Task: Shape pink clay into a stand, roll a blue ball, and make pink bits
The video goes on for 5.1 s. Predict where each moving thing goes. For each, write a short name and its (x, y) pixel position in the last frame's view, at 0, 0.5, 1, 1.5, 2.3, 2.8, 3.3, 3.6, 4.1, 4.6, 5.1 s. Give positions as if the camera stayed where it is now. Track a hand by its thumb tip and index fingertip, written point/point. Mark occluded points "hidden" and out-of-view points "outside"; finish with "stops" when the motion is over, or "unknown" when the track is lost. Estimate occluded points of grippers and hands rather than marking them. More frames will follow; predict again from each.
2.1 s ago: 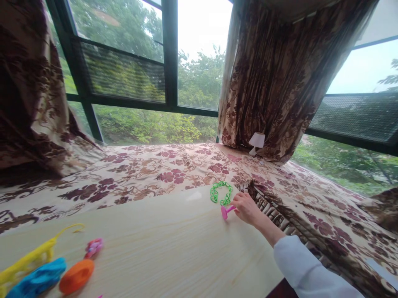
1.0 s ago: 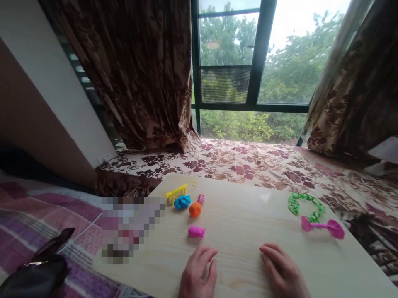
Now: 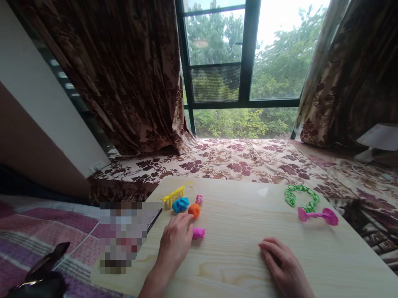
orange clay lump: (194, 211) (195, 209) (238, 225) (234, 234) (241, 240) (232, 237) (189, 216) (185, 216) stops
blue clay lump: (180, 204) (180, 204) (180, 204) (180, 204) (180, 204) (180, 204) (180, 204) (181, 203) (236, 222) (234, 241) (226, 245)
left hand: (190, 222)/(193, 215) (199, 213)/(197, 202) (245, 234)/(242, 216) (233, 235)/(238, 227) (237, 228)/(249, 235) (224, 227)/(227, 226) (184, 210)/(184, 202) (180, 205)/(181, 198) (232, 227)/(235, 221) (233, 224)/(241, 224) (220, 215)/(226, 234)
right hand: (265, 253)/(260, 247) (266, 253)/(260, 248) (248, 222)/(237, 222) (249, 234)/(240, 228) (242, 249)/(238, 231) (241, 255)/(238, 229) (249, 243)/(245, 232) (250, 242)/(245, 232) (238, 222)/(236, 207) (236, 227)/(234, 236) (240, 233)/(232, 222)

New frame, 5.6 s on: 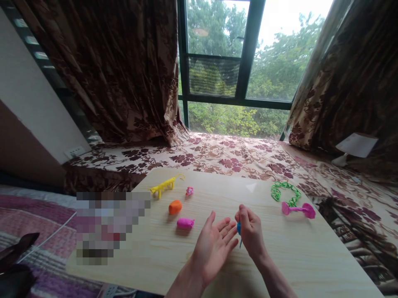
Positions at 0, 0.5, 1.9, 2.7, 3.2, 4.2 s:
blue clay lump: (239, 228) (240, 223) (237, 222) (237, 212) (222, 211) (224, 216)
left hand: (216, 213)/(232, 217) (226, 232)/(230, 228) (227, 233)/(229, 230) (223, 235)/(228, 233) (217, 236)/(222, 231) (208, 231)/(209, 222)
right hand: (241, 209)/(239, 223) (243, 219)/(240, 217) (241, 216)/(236, 213) (232, 209)/(233, 211) (228, 196)/(224, 206) (217, 213)/(221, 220)

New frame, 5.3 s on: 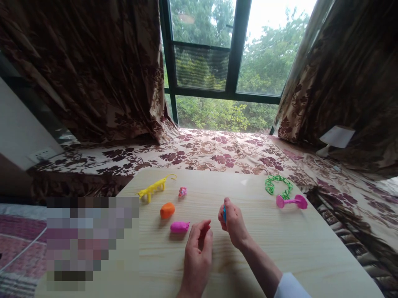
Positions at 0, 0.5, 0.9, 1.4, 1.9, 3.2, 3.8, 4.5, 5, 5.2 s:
blue clay lump: (225, 214) (229, 195) (237, 198) (244, 207) (226, 232) (223, 265) (222, 246) (229, 264) (219, 250) (218, 266)
left hand: (212, 232)/(211, 222) (229, 184)/(232, 189) (230, 183)/(244, 193) (240, 192)/(256, 199) (228, 210)/(228, 219) (229, 245)/(227, 252) (228, 244)/(226, 229) (229, 245)/(232, 249) (225, 243)/(222, 236) (219, 242)/(222, 254)
right hand: (227, 199)/(223, 215) (240, 187)/(230, 181) (235, 203)/(233, 187) (246, 192)/(242, 203) (252, 230)/(247, 216) (249, 250)/(240, 247) (254, 247)/(244, 240) stops

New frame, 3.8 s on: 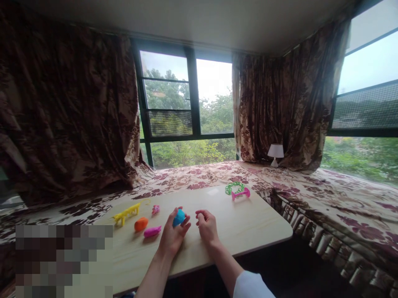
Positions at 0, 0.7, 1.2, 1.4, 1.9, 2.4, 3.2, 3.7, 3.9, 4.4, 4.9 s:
blue clay lump: (179, 218) (182, 224) (177, 221) (175, 227) (195, 223) (199, 219) (181, 224) (183, 224) (183, 224) (184, 224) (183, 228)
left hand: (181, 214)/(182, 209) (181, 211)/(184, 215) (180, 214)/(179, 212) (175, 211)/(178, 220) (181, 212)/(197, 213) (196, 221)/(201, 216) (182, 215)/(187, 213) (183, 213)/(199, 214) (187, 214)/(200, 216) (184, 215)/(188, 215) (185, 219)/(185, 213)
right hand: (201, 214)/(196, 213) (200, 216)/(195, 214) (201, 215)/(196, 214) (201, 215)/(196, 215) (192, 216)/(190, 222) (207, 207)/(199, 209) (186, 226)/(183, 219) (202, 213)/(198, 226) (199, 214)/(194, 219) (201, 212)/(196, 208) (201, 213)/(195, 211)

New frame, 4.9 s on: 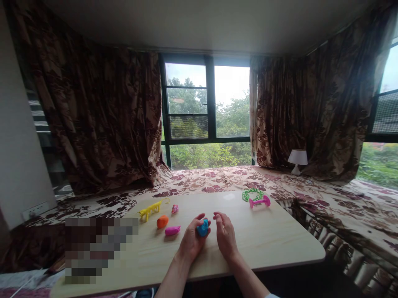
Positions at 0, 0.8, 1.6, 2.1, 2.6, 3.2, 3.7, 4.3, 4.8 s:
blue clay lump: (203, 228) (204, 219) (199, 225) (199, 227) (200, 226) (197, 228) (206, 222) (223, 231) (225, 225)
left hand: (205, 220)/(204, 214) (202, 217)/(202, 212) (197, 213)/(202, 217) (200, 218)/(199, 215) (197, 215)/(200, 218) (198, 216)/(199, 217) (201, 216)/(206, 214) (207, 237)/(208, 234) (204, 246)/(207, 242)
right hand: (221, 216)/(215, 214) (224, 214)/(218, 214) (222, 216)/(217, 216) (222, 217)/(217, 216) (221, 218)/(216, 217) (221, 218)/(216, 216) (222, 218)/(217, 215) (225, 223)/(220, 224) (221, 225)/(217, 222)

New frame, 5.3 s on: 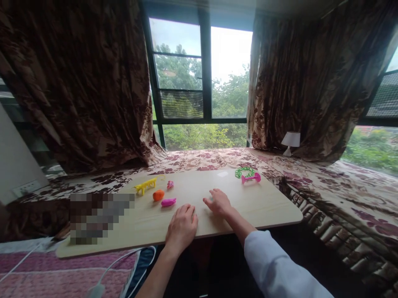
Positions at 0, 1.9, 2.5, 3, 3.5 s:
left hand: (196, 215)/(198, 208) (195, 202)/(202, 190) (190, 201)/(199, 187) (188, 199)/(202, 187) (197, 203)/(195, 187)
right hand: (206, 199)/(208, 193) (189, 215)/(189, 196) (198, 180)/(199, 167) (196, 186)/(194, 173) (198, 189)/(198, 170)

